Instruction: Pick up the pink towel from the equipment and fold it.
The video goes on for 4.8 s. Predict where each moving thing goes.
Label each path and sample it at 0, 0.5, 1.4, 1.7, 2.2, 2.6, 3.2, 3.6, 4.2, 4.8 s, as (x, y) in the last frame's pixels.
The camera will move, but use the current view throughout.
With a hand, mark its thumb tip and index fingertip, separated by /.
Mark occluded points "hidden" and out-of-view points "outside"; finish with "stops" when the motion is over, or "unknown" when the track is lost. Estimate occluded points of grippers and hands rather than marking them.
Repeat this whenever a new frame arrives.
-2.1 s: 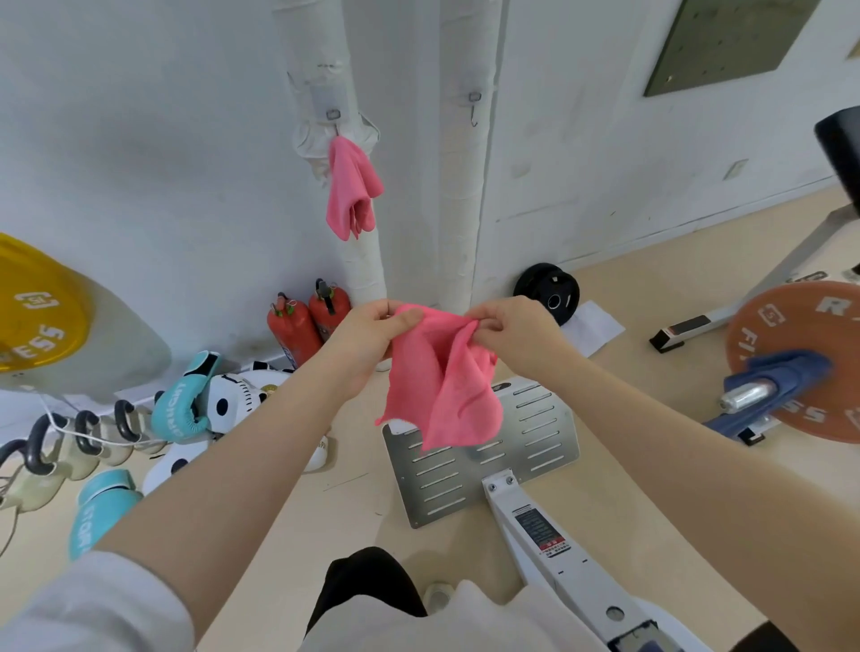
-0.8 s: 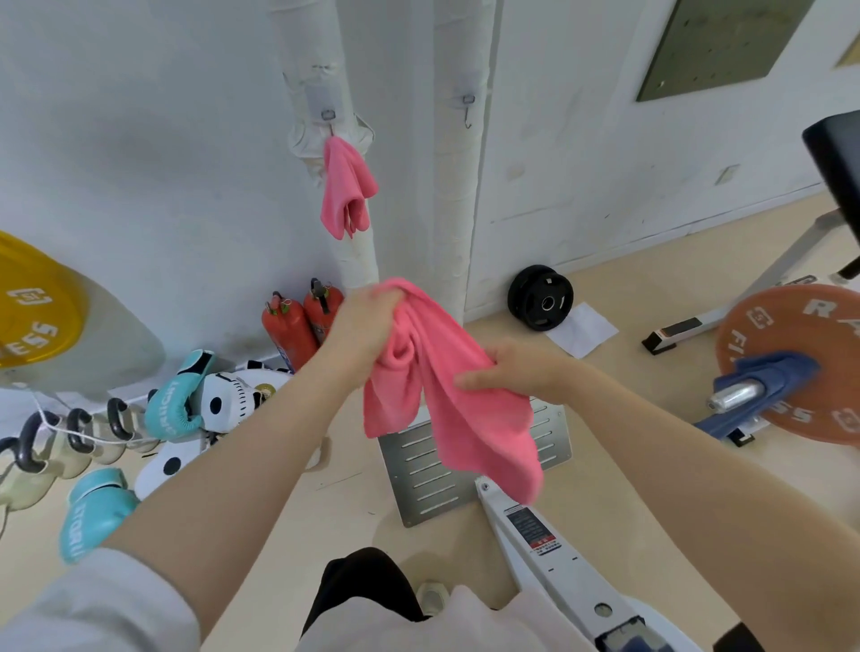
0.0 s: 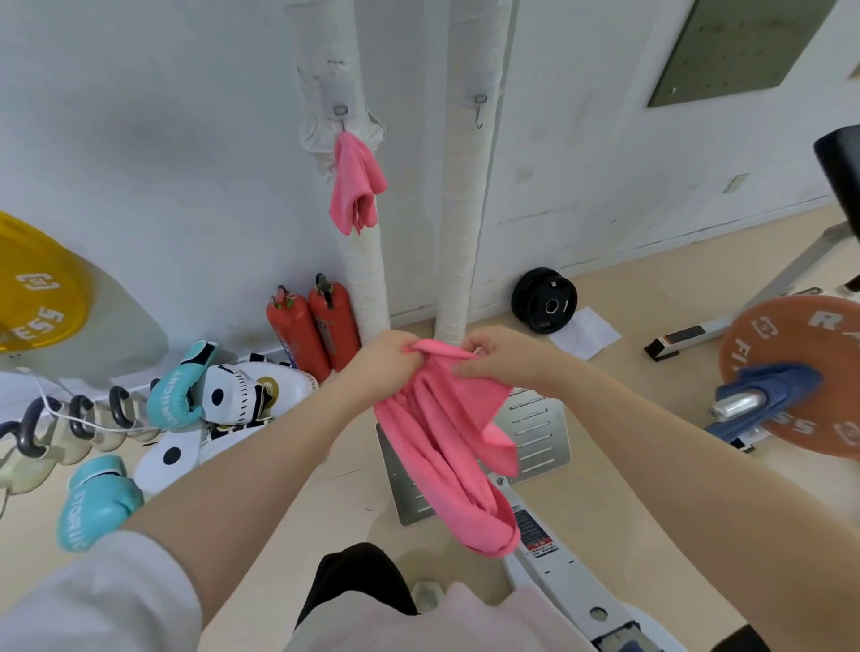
pink towel: (450, 437) (421, 404) (433, 390) (471, 411) (429, 391) (450, 434) (373, 425) (261, 511) outside outside
left hand: (419, 354)/(419, 372) (384, 355)/(401, 348) (420, 314)/(429, 310) (422, 312)/(433, 309) (425, 316)/(442, 314) (408, 338)/(424, 333) (304, 327)/(324, 330) (212, 413)/(186, 442) (78, 570)/(91, 590) (106, 594)/(83, 636)
right hand: (448, 367)/(456, 368) (435, 357)/(431, 352) (413, 340)/(423, 351) (416, 320)/(437, 322) (421, 317)/(442, 321) (415, 346)/(434, 354) (375, 429)/(415, 423) (292, 481)/(292, 493) outside (261, 607)/(247, 640)

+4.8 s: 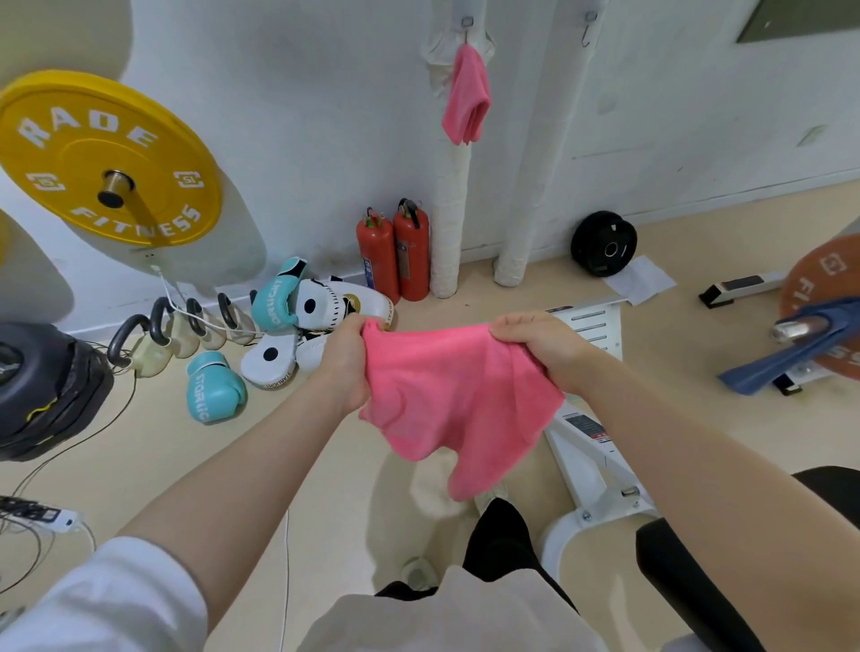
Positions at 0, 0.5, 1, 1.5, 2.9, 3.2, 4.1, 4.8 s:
pink towel: (460, 397) (463, 367) (471, 348) (449, 360) (491, 285) (493, 278) (537, 232) (489, 225)
left hand: (378, 322)/(378, 335) (442, 313)/(433, 332) (458, 329)/(431, 341) (405, 311)/(397, 316) (458, 264)/(456, 272) (425, 218)/(436, 245) (454, 200)/(450, 204) (482, 171)/(499, 164)
right hand: (486, 334)/(490, 340) (481, 313)/(478, 306) (492, 309)/(497, 310) (510, 330)/(487, 326) (584, 237)/(569, 225) (572, 221)/(570, 231) (595, 181)/(598, 180) (501, 176)/(492, 172)

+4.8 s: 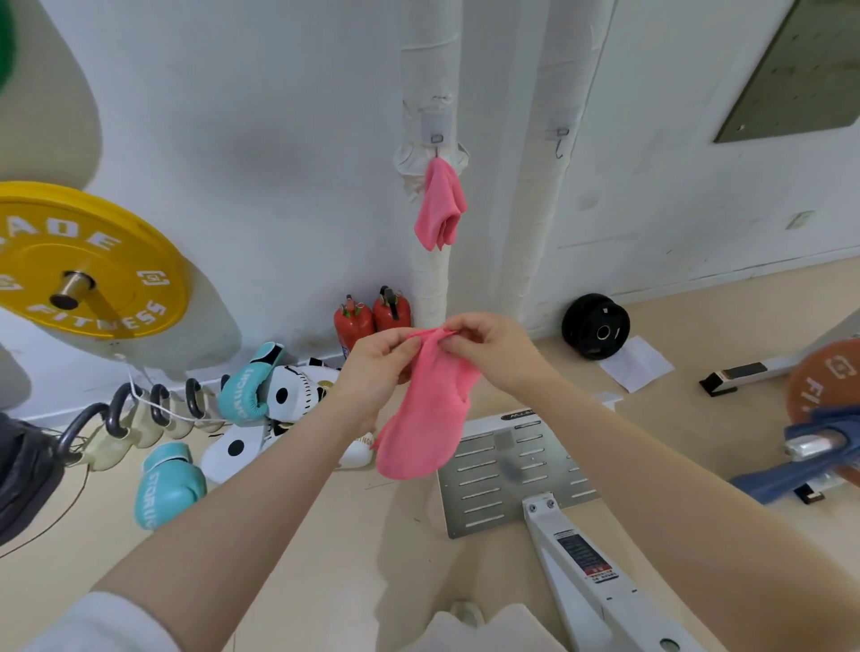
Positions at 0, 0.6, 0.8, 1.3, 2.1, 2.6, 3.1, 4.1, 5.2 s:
pink towel: (427, 403) (387, 466) (376, 496) (332, 473) (315, 473) (333, 455) (334, 503) (328, 470) (340, 453)
left hand: (420, 338)/(439, 333) (366, 376)/(392, 369) (360, 401)/(376, 383) (286, 407)/(305, 411) (281, 376)/(299, 380) (217, 375)/(324, 414) (281, 419)/(310, 428) (269, 418)/(273, 423) (287, 411)/(280, 375)
right hand: (442, 344)/(431, 339) (365, 372)/(399, 380) (355, 381)/(407, 392) (378, 444)/(404, 436) (372, 417)/(351, 387) (363, 356)/(328, 376) (391, 381)/(344, 419) (378, 390)/(365, 391) (406, 383)/(381, 377)

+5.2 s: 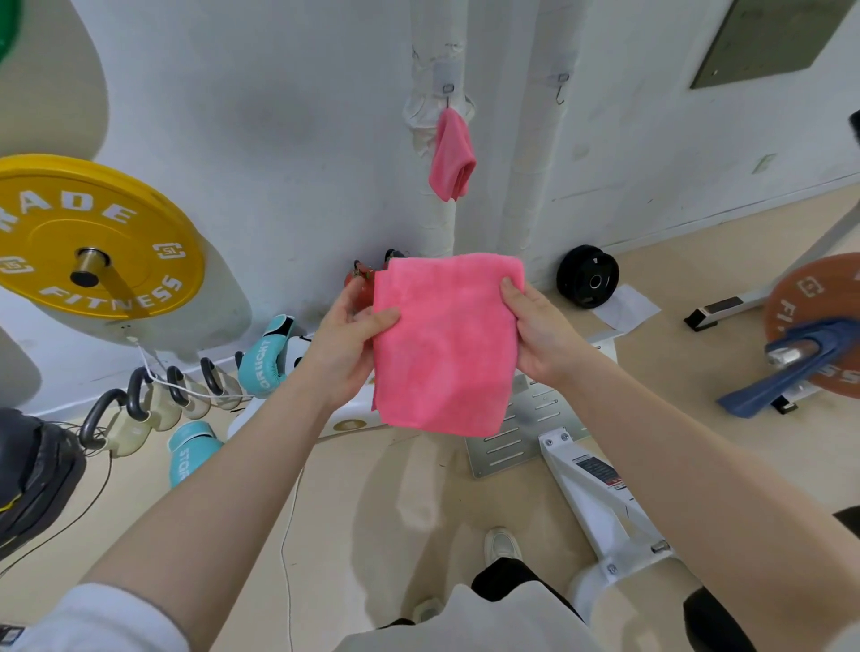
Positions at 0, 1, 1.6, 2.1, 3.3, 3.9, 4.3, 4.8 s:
pink towel: (446, 343) (496, 277) (558, 192) (585, 146) (549, 116) (553, 95) (572, 101) (549, 136)
left hand: (400, 308)/(391, 277) (484, 274)/(471, 259) (522, 181)/(524, 184) (540, 132)/(543, 124) (526, 99)/(535, 101) (557, 96)/(562, 86) (551, 98)/(550, 108) (543, 123)/(536, 130)
right hand: (496, 280)/(473, 276) (513, 275)/(520, 226) (573, 163)/(563, 164) (609, 112)/(601, 115) (560, 110)/(556, 97) (558, 91)/(551, 86) (586, 91)/(580, 85) (559, 150)/(556, 150)

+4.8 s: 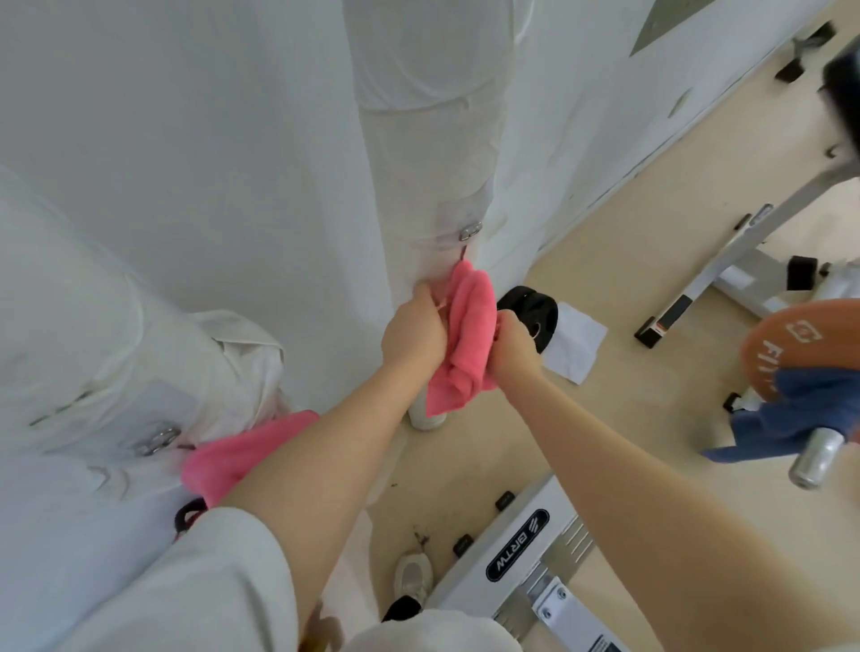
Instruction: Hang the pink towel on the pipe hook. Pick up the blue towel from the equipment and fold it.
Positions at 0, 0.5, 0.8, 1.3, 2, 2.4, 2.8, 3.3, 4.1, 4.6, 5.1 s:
pink towel: (466, 336) (465, 316) stops
left hand: (444, 299)/(431, 302) (509, 538)/(508, 544) outside outside outside outside outside outside outside outside outside
right hand: (486, 332)/(479, 327) (621, 554)/(603, 538) outside outside outside outside outside outside unknown

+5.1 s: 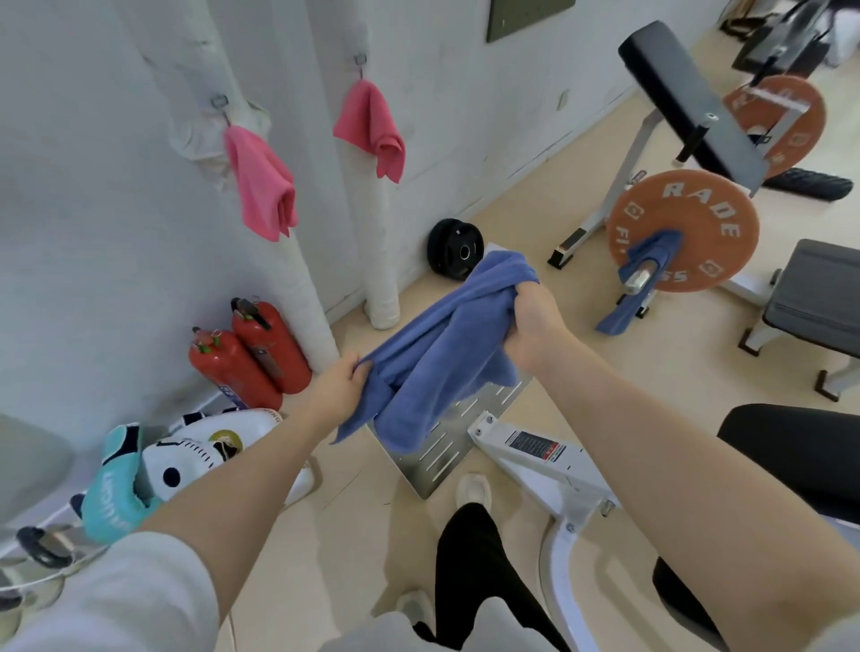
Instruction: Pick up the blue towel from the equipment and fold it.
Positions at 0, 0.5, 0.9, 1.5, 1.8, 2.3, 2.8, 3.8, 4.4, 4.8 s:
blue towel: (441, 352) (472, 314) (448, 235) (459, 264) (436, 227) (403, 245) (359, 243) (375, 240) (400, 244) (407, 227)
left hand: (366, 359)/(368, 378) (469, 260)/(471, 239) (412, 155)/(421, 147) (445, 172)/(451, 187) (436, 179)/(429, 177) (398, 161)/(407, 127) (317, 152)/(325, 176) (347, 149)/(359, 148) (389, 153)/(399, 143) (376, 124)/(392, 132)
right hand: (490, 285)/(486, 288) (464, 244)/(472, 238) (471, 189)/(492, 191) (464, 175)/(456, 176) (467, 154)/(460, 155) (396, 162)/(380, 155) (368, 167)/(358, 163) (351, 161)/(365, 155) (375, 153)/(382, 123) (390, 156)/(390, 136)

